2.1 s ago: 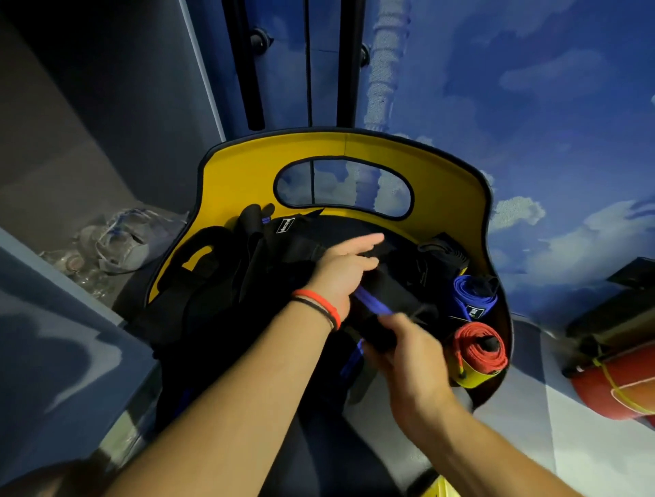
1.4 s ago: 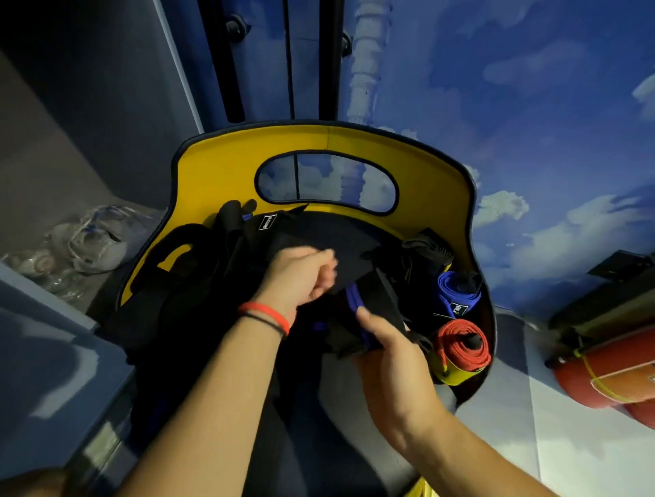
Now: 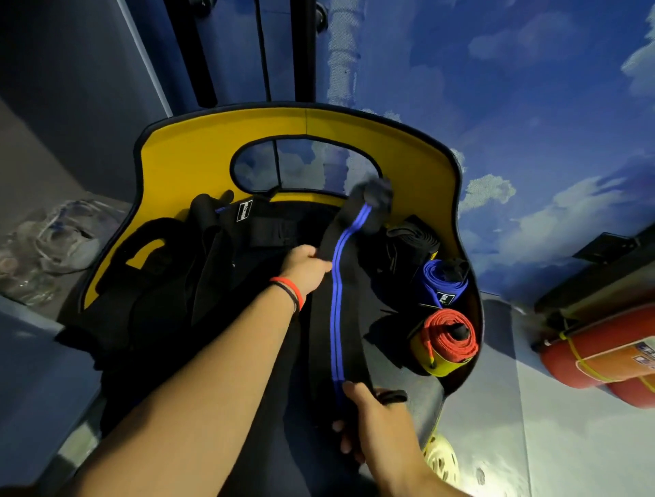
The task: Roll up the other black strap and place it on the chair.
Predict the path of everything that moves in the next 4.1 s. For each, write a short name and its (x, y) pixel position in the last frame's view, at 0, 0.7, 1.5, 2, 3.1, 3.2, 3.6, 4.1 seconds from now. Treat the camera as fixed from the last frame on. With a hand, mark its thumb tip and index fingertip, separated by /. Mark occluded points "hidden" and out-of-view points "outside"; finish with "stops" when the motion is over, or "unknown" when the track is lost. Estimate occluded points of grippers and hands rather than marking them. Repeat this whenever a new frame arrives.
black wrist strap with blue stripes: (337, 302) (315, 352) (289, 363) stops
black wrist strap with blue stripes: (194, 277) (194, 277) (194, 277) (194, 277) (162, 351) (161, 347) (272, 258) (229, 272)
plain black strap: (133, 292) (133, 292) (133, 292) (127, 292) (108, 258) (115, 259) (133, 285) (122, 302)
black strap with white label: (215, 256) (215, 256) (189, 301) (149, 321) (139, 366) stops
left hand: (335, 267)/(332, 263) (313, 244)/(297, 275) (228, 322)/(256, 305) (198, 350)/(161, 285) (151, 240)/(115, 227) (162, 259)/(125, 235) (156, 299)/(139, 234) (180, 214)/(246, 266)
right hand: (347, 380)/(337, 400) (325, 396)/(382, 487) (246, 335)/(250, 320) (204, 349)/(230, 318) (148, 433)/(145, 396) (158, 420)/(148, 408) (307, 253)/(303, 246) (243, 270)/(225, 258)

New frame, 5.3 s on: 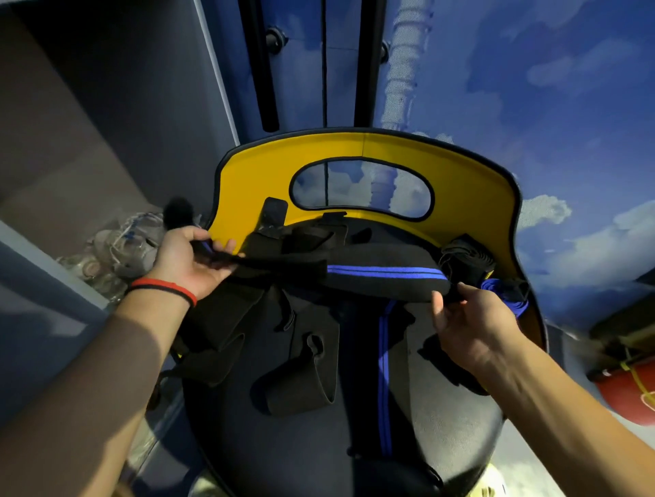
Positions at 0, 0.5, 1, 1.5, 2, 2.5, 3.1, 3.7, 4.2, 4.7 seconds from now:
black wrist strap with blue stripes: (385, 369) (385, 369) (385, 369) (385, 369) (385, 369) (385, 369) (385, 307) (383, 316) (370, 310) (358, 314)
black wrist strap with blue stripes: (333, 270) (329, 254) (317, 293) (330, 333) (376, 354) (372, 348) (441, 356) (421, 335) (395, 375) (409, 368)
left hand: (212, 235)/(220, 234) (212, 212)/(215, 204) (231, 225)/(239, 212) (306, 240)/(298, 207) (415, 293)/(415, 274) (360, 290)/(380, 260) (378, 240)/(380, 200) (380, 242)/(376, 207) (338, 231)/(341, 206) (335, 244)/(339, 226)
right hand: (453, 281)/(443, 282) (448, 271)/(459, 273) (381, 301)/(368, 279) (361, 396)/(368, 396) (420, 296)/(414, 292) (431, 305)/(430, 279) (430, 248)/(455, 259) (391, 231)/(413, 219) (388, 294)/(382, 292) (320, 411)/(291, 354)

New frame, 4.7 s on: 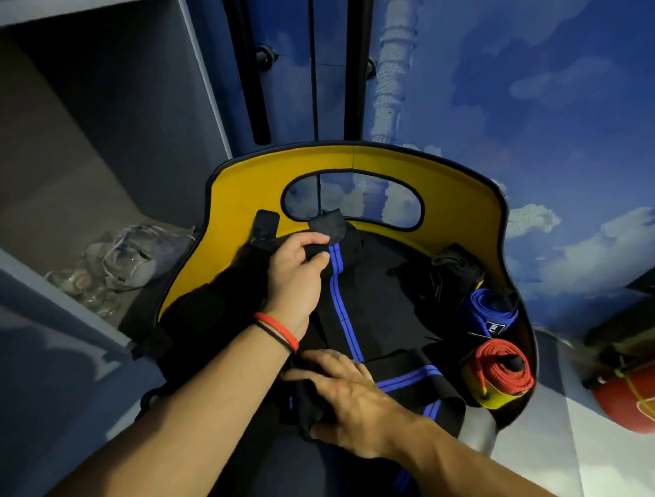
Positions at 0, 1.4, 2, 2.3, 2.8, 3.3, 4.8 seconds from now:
black wrist strap with blue stripes: (347, 328) (368, 335) (342, 343) (349, 375) (357, 371) (357, 364) (361, 364)
black wrist strap with blue stripes: (399, 381) (389, 399) (415, 397) (388, 359) (383, 347) (388, 344) (370, 346)
left hand: (324, 257)/(328, 239) (356, 244)/(357, 217) (323, 250)/(324, 223) (329, 251)/(329, 217) (353, 234)/(353, 214) (364, 244)/(367, 232) (372, 264)/(382, 243)
right hand: (310, 427)/(281, 369) (401, 238)/(404, 241) (315, 433)/(303, 402) (367, 279)/(358, 258) (388, 247)/(385, 234) (382, 263)/(391, 227) (405, 246)/(383, 235)

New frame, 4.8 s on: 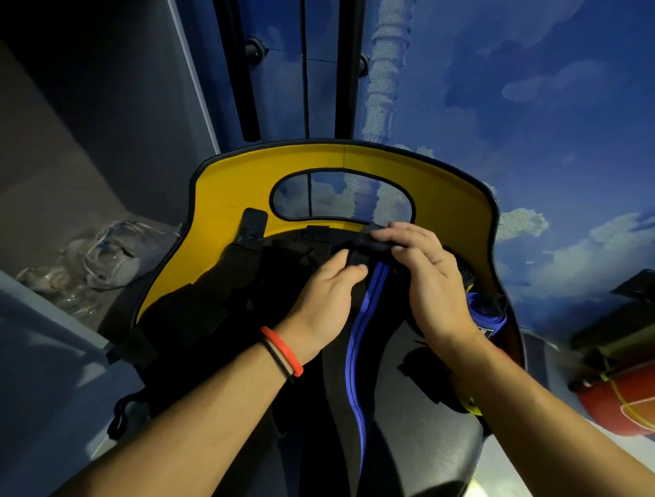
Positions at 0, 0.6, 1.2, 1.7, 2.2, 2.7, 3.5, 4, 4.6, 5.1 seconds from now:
black wrist strap with blue stripes: (343, 374) (335, 400) (349, 392) (355, 417) outside (335, 433) (357, 376) (364, 376) (375, 388) (374, 398)
black wrist strap with blue stripes: (353, 354) (359, 359) (375, 351) (381, 384) (379, 390) (367, 378) (358, 382) (365, 391) (380, 425) (380, 440)
left hand: (360, 266)/(370, 245) (371, 257)/(369, 237) (362, 251)/(367, 229) (354, 241)/(338, 231) (354, 262)/(328, 259) (366, 292)/(364, 278) (347, 383)/(325, 351) (354, 390)/(330, 355) (349, 485)/(345, 430) outside/(357, 458)
right hand: (394, 248)/(371, 237) (397, 245)/(386, 213) (387, 236)/(376, 224) (371, 273)/(363, 275) (362, 314)/(359, 317) (367, 334)/(362, 349) (372, 327)/(369, 331) (372, 371)/(365, 379) (370, 444)/(398, 415) outside/(393, 490)

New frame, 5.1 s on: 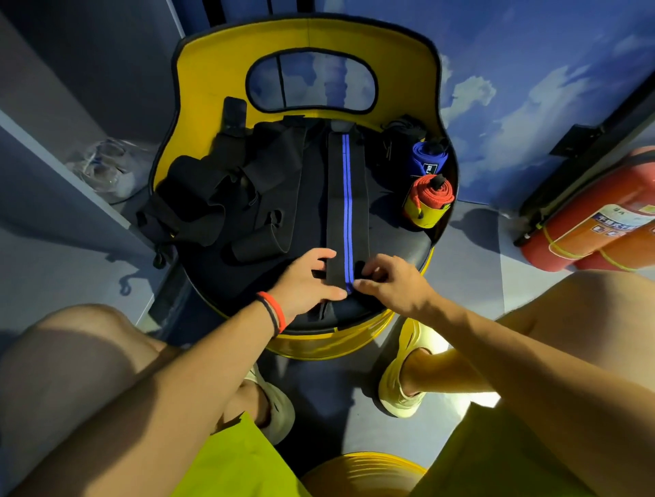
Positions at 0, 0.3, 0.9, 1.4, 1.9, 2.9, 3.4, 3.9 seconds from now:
left hand: (345, 295)/(339, 256) (329, 275)/(331, 266) (316, 285)/(326, 272) (344, 283)/(333, 280) (335, 283)/(341, 273) (333, 275)/(334, 266) (330, 261)/(332, 263) (337, 258)/(336, 259)
right hand: (355, 282)/(365, 275) (363, 286)/(362, 278) (360, 293)/(365, 291) (352, 295)/(346, 285) (358, 283)/(356, 275) (364, 274)/(360, 268) (355, 272)/(356, 264) (361, 257)/(361, 252)

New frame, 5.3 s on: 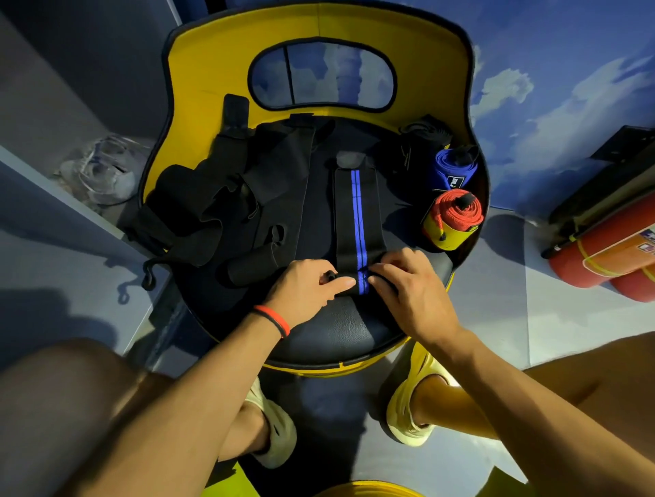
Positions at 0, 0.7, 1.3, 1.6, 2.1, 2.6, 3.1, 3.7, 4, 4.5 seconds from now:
black wrist strap with blue stripes: (359, 232) (358, 222) (355, 224) (353, 224) (357, 226) (368, 241) (364, 244) (359, 245) (355, 251) (353, 252)
black wrist strap with blue stripes: (359, 230) (358, 220) (355, 222) (353, 222) (357, 224) (368, 239) (363, 242) (359, 243) (355, 249) (352, 250)
left hand: (350, 278)/(335, 287) (343, 243)/(336, 245) (332, 251)/(329, 250) (336, 267)/(343, 251) (341, 253)/(337, 241) (353, 265)/(339, 270) (341, 247)/(340, 249) (352, 250)/(347, 240) (344, 244)/(328, 262) (344, 251)/(343, 242)
right hand: (374, 276)/(373, 267) (369, 276)/(364, 252) (367, 261)/(365, 255) (366, 248)/(371, 249) (370, 279)/(373, 245) (369, 261)/(378, 264) (361, 270)/(373, 255) (367, 265)/(374, 240) (367, 273)/(369, 248) (365, 243)/(381, 245)

